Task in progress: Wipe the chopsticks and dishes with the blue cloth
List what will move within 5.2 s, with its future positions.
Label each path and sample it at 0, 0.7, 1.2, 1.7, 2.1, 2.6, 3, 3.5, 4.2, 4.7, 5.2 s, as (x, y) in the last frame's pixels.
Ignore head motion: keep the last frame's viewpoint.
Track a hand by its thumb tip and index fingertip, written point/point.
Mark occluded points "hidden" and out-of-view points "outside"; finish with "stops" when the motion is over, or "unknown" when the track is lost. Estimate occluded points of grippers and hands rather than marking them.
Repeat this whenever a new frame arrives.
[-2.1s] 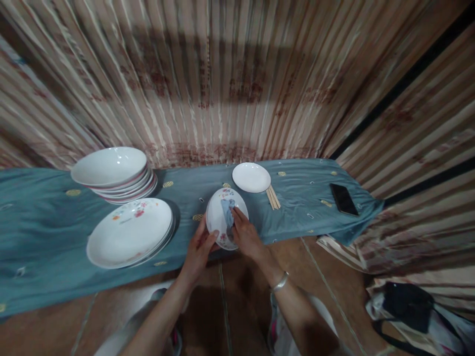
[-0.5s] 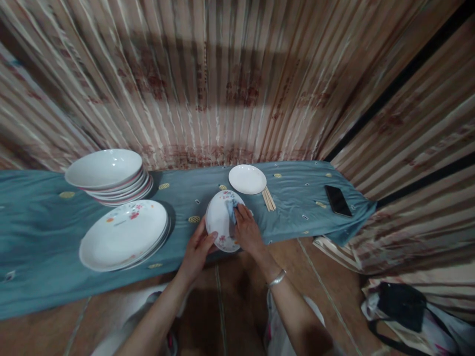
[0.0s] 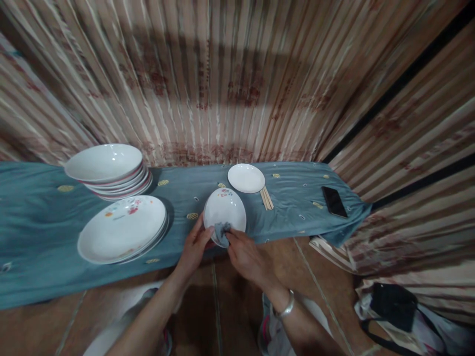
small blue cloth: (221, 233) (213, 230) (214, 218) (224, 203) (224, 203) (208, 227) (223, 237) (227, 201) (210, 231) (223, 213) (209, 223)
left hand: (214, 226)/(206, 212) (209, 226)/(210, 212) (226, 243)/(213, 211) (226, 245)/(212, 213) (225, 244)/(210, 214) (218, 242)/(204, 214) (217, 242)/(204, 214) (221, 241)/(204, 213) (217, 242)/(205, 214) (220, 244)/(205, 212) (220, 245)/(203, 213)
right hand: (232, 244)/(221, 237) (214, 235)/(207, 222) (216, 225)/(216, 203) (230, 209)/(228, 191) (231, 209)/(230, 192) (213, 235)/(200, 227) (231, 236)/(223, 235) (233, 211)/(229, 197) (220, 240)/(207, 236) (231, 222)/(224, 214) (218, 236)/(206, 227)

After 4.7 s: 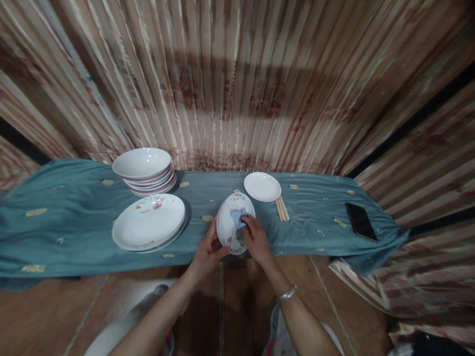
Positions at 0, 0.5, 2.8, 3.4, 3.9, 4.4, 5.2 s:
white floral-patterned dish: (235, 223) (236, 219) (243, 232) (223, 225) (225, 228) (226, 220) (221, 233)
small blue cloth: (237, 219) (224, 226) (276, 239) (257, 213) (221, 221) (202, 228) (200, 234)
left hand: (233, 247)/(220, 215) (233, 248)/(219, 216) (212, 222)/(218, 223) (209, 220)/(208, 221) (218, 232)/(221, 219) (214, 236)/(215, 223) (213, 240)/(218, 230)
right hand: (244, 228)/(238, 219) (231, 240)/(220, 229) (271, 219)/(269, 218) (258, 213)/(254, 208) (225, 225)/(219, 207) (209, 232)/(201, 212) (206, 226)/(199, 215)

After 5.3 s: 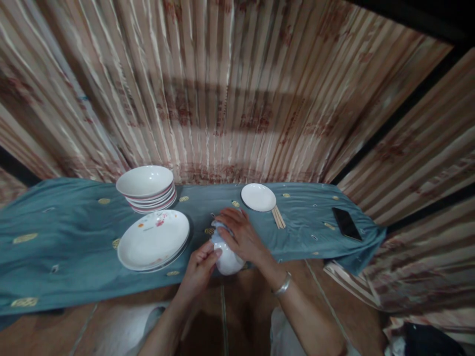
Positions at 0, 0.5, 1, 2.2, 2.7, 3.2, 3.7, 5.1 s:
white floral-patterned dish: (229, 247) (231, 241) (232, 234) (227, 234) (224, 234) (223, 232) (232, 228) (227, 232)
small blue cloth: (217, 234) (248, 227) (245, 211) (230, 215) (239, 229) (230, 239) (224, 238) (235, 230)
left hand: (224, 250)/(228, 241) (222, 248)/(226, 236) (226, 252)/(225, 236) (221, 239)/(222, 230) (217, 236)/(216, 232) (216, 232)/(213, 227) (226, 237)/(226, 226) (222, 234)/(221, 228)
right hand: (221, 229)/(214, 221) (249, 220)/(242, 219) (246, 207)/(243, 210) (232, 209)/(225, 203) (242, 229)/(242, 218) (232, 248)/(232, 228) (225, 241)/(226, 217) (237, 236)/(241, 220)

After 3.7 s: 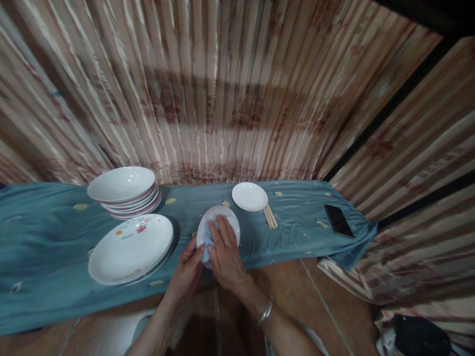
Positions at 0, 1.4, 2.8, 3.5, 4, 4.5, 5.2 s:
white floral-patterned dish: (217, 233) (212, 238) (216, 239) (212, 239) (209, 239) (208, 239) (213, 237)
small blue cloth: (209, 244) (223, 235) (231, 226) (233, 238) (216, 258) (204, 256) (194, 240)
left hand: (210, 245)/(211, 232) (206, 241)/(206, 234) (209, 245)/(212, 234) (204, 241)/(205, 232) (201, 240)/(199, 235) (200, 242)/(198, 239) (190, 237)/(200, 231)
right hand: (210, 247)/(211, 222) (225, 241)/(229, 223) (234, 211)/(228, 217) (236, 243)/(240, 232) (216, 266)/(230, 246) (208, 265)/(214, 242) (195, 247)/(190, 228)

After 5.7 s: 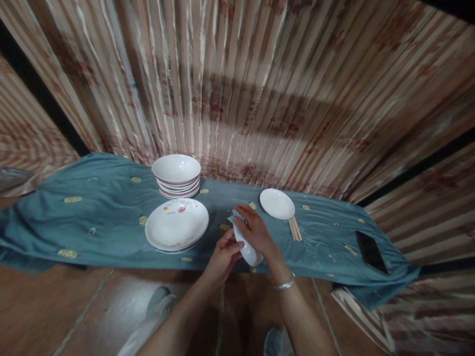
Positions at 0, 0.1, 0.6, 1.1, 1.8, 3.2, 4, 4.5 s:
white floral-patterned dish: (247, 243) (247, 243) (248, 237) (247, 236) (243, 232) (244, 237) (247, 234) (249, 240)
small blue cloth: (235, 217) (235, 217) (253, 219) (256, 226) (247, 244) (252, 227) (246, 240) (231, 222)
right hand: (237, 218)/(232, 209) (236, 217)/(230, 212) (249, 205)/(250, 215) (260, 217)/(256, 225) (250, 246)/(251, 232) (253, 219)/(249, 212) (248, 246)/(252, 227) (234, 221)/(228, 215)

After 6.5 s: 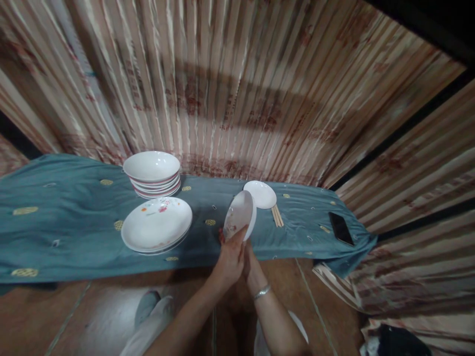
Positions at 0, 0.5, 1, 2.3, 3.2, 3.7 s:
white floral-patterned dish: (240, 218) (233, 222) (233, 223) (236, 231) stops
small blue cloth: hidden (244, 250) (254, 245) (251, 225) (225, 213) (209, 231)
left hand: (245, 245)/(252, 229) (235, 250)/(247, 233) (229, 253)/(246, 237) (222, 240)/(214, 224) (220, 242)/(216, 225) (215, 240)/(215, 242)

